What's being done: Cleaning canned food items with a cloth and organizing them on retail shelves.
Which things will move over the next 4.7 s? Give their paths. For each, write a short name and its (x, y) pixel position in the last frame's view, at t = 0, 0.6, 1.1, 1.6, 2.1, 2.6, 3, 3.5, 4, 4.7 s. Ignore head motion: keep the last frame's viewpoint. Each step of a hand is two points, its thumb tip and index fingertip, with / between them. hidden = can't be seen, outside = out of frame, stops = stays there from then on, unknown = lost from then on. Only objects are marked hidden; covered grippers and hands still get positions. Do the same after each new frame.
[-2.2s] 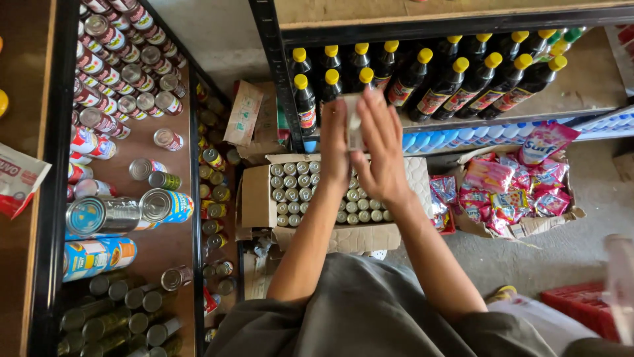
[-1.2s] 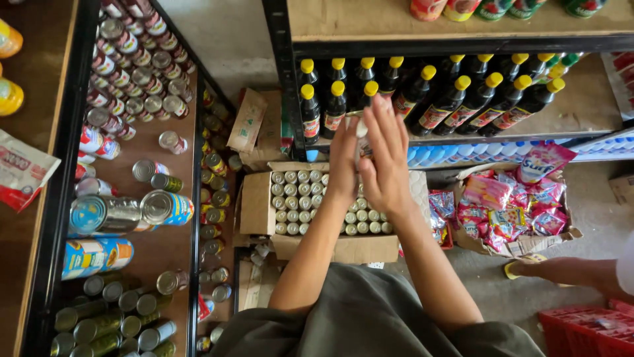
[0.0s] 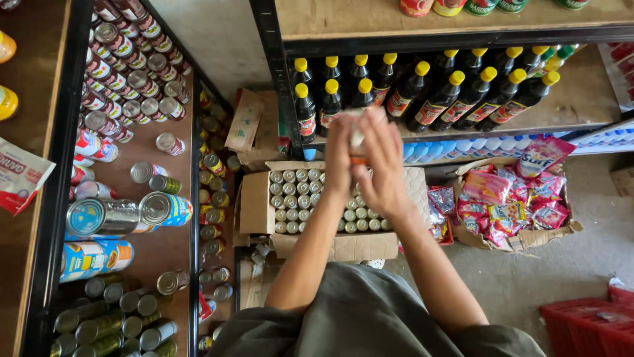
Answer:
small white-labelled food can: (357, 136) (358, 138) (355, 129) (352, 126) (350, 120) (353, 122) (351, 126) (350, 126) (356, 127) (364, 138)
small white wiping cloth: (357, 140) (357, 135) (358, 142) (348, 149) (344, 152) (348, 150) (348, 149) (350, 155) (349, 157) (368, 129)
left hand: (352, 114)/(359, 111) (357, 112)/(375, 110) (344, 112)/(363, 108) (343, 107)/(352, 109) (336, 111)/(356, 111) (347, 115)/(357, 109) (342, 109)/(363, 108) (349, 115)/(356, 109) (346, 114)/(362, 105) (359, 115)/(372, 114)
right hand: (354, 174)/(356, 124) (356, 175)/(358, 118) (353, 179)/(361, 124) (344, 183)/(349, 131) (342, 187)/(345, 136) (347, 183)/(351, 134) (346, 180)/(355, 128) (346, 188)/(355, 135) (344, 193)/(351, 142) (365, 163)/(373, 111)

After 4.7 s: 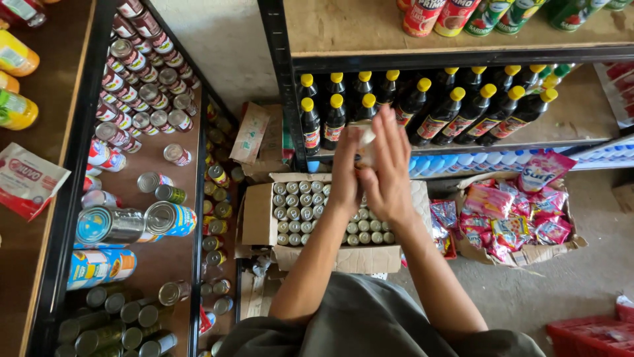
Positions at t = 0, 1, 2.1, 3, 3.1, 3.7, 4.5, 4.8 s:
small white-labelled food can: (363, 148) (355, 136) (359, 152) (355, 142) (358, 150) (363, 153) (359, 144) (355, 137)
small white wiping cloth: (367, 139) (357, 164) (358, 144) (349, 161) (354, 141) (360, 143) (357, 133) (346, 155)
left hand: (358, 125)/(370, 124) (351, 123)/(357, 115) (356, 122)/(376, 120) (343, 124)/(356, 125) (348, 124)/(367, 122) (363, 131)/(380, 127) (351, 114)/(377, 110) (348, 123)/(363, 117)
right hand: (363, 173)/(372, 122) (354, 199)/(361, 146) (352, 181)/(361, 129) (346, 191)/(353, 144) (352, 177)/(358, 127) (359, 180)/(366, 133) (358, 172)/(364, 121) (344, 190)/(349, 145)

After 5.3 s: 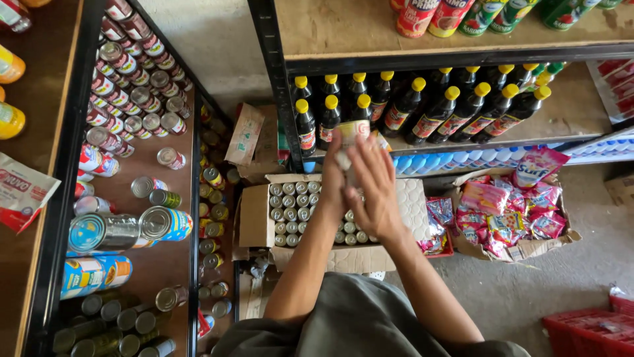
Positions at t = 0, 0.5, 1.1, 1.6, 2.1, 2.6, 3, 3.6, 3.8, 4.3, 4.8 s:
small white-labelled food can: (354, 146) (361, 154) (356, 149) (364, 162) (364, 156) (359, 153) (362, 154) (362, 151) (362, 153) (365, 156) (360, 152)
small white wiping cloth: (344, 161) (368, 153) (390, 153) (371, 153) (368, 150) (370, 167) (386, 160) (363, 168) (385, 160) (390, 157) (369, 169)
left hand: (338, 131)/(366, 130) (346, 125)/(377, 132) (387, 166)/(354, 126) (379, 158)/(374, 139) (377, 155)/(372, 138) (368, 151)/(361, 134) (364, 147)/(362, 136) (378, 150)/(367, 133) (371, 151)/(366, 135) (371, 157)/(372, 138) (373, 152)/(369, 134)
right hand: (349, 191)/(350, 148) (367, 184)/(369, 142) (405, 156)/(398, 143) (378, 150)/(376, 148) (376, 148)/(371, 145) (373, 160)/(369, 156) (376, 159)/(376, 160) (370, 164)/(365, 161) (383, 156)/(381, 155) (381, 147)/(381, 147) (370, 164)/(366, 162)

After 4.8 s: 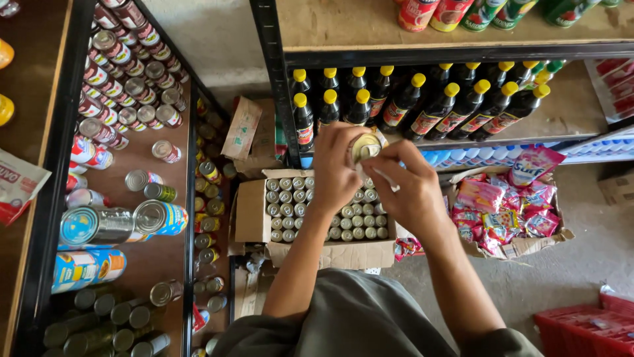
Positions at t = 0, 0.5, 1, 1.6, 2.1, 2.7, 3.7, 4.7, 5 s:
small white-labelled food can: (363, 151) (366, 154) (362, 154) (363, 155) (361, 153) (358, 152) (362, 157) (367, 158) (334, 149)
small white wiping cloth: (371, 169) (393, 163) (380, 161) (384, 161) (382, 166) (382, 168) (386, 161) (383, 166) (390, 154)
left hand: (376, 151)/(372, 133) (370, 153)/(374, 134) (371, 153)/(372, 135) (377, 152)/(370, 135) (370, 153)/(368, 136) (363, 153)/(364, 132) (373, 153)/(370, 136) (374, 159)/(376, 137) (331, 135)/(338, 131)
right hand: (372, 163)/(368, 161) (383, 153)/(382, 150) (373, 153)/(373, 151) (377, 157)/(371, 154) (381, 161)/(376, 159) (372, 164)/(369, 161) (378, 156)/(375, 154) (376, 159)/(377, 156) (393, 156)/(394, 153)

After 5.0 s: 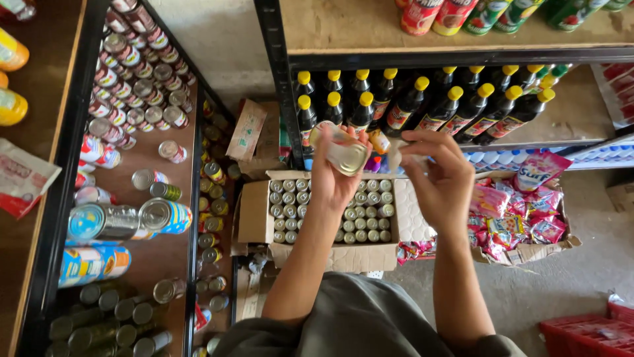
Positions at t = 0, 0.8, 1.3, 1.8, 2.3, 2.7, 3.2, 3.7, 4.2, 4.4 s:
small white-labelled food can: (339, 149) (350, 158) (354, 161) (357, 154) (358, 148) (359, 150) (350, 154) (365, 156) stops
small white wiping cloth: (395, 155) (372, 164) (364, 169) (370, 159) (375, 157) (365, 142) (360, 160) (361, 161) (376, 154) (372, 154)
left hand: (337, 136)/(343, 132) (335, 136)/(355, 143) (337, 136)/(359, 143) (338, 131)/(358, 140) (341, 124)/(361, 132) (341, 128)/(359, 134) (330, 131)/(347, 136) (350, 133)/(363, 140) (348, 131)/(360, 139) (346, 129)/(356, 139)
right hand: (398, 156)/(399, 154) (369, 168)/(363, 169) (363, 174)/(362, 178) (366, 164)/(366, 169) (365, 154)/(365, 159) (367, 148)/(363, 152) (358, 161)/(350, 164) (372, 161)/(363, 165) stops

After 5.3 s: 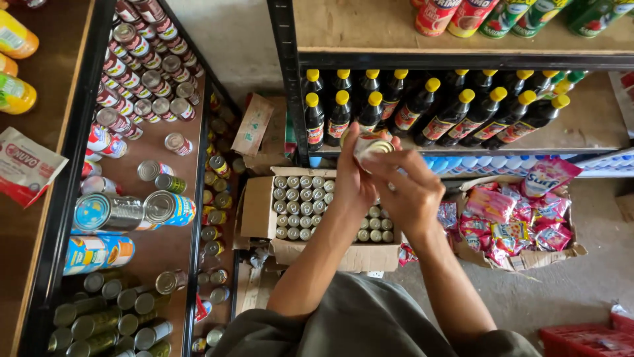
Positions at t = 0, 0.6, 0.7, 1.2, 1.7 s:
small white wiping cloth: (365, 159) (376, 153) (363, 162) (384, 161) (380, 167)
right hand: (377, 160)/(368, 164) (379, 156)/(370, 162) (374, 165)/(365, 172) (386, 164)/(377, 170) (389, 168)/(379, 174)

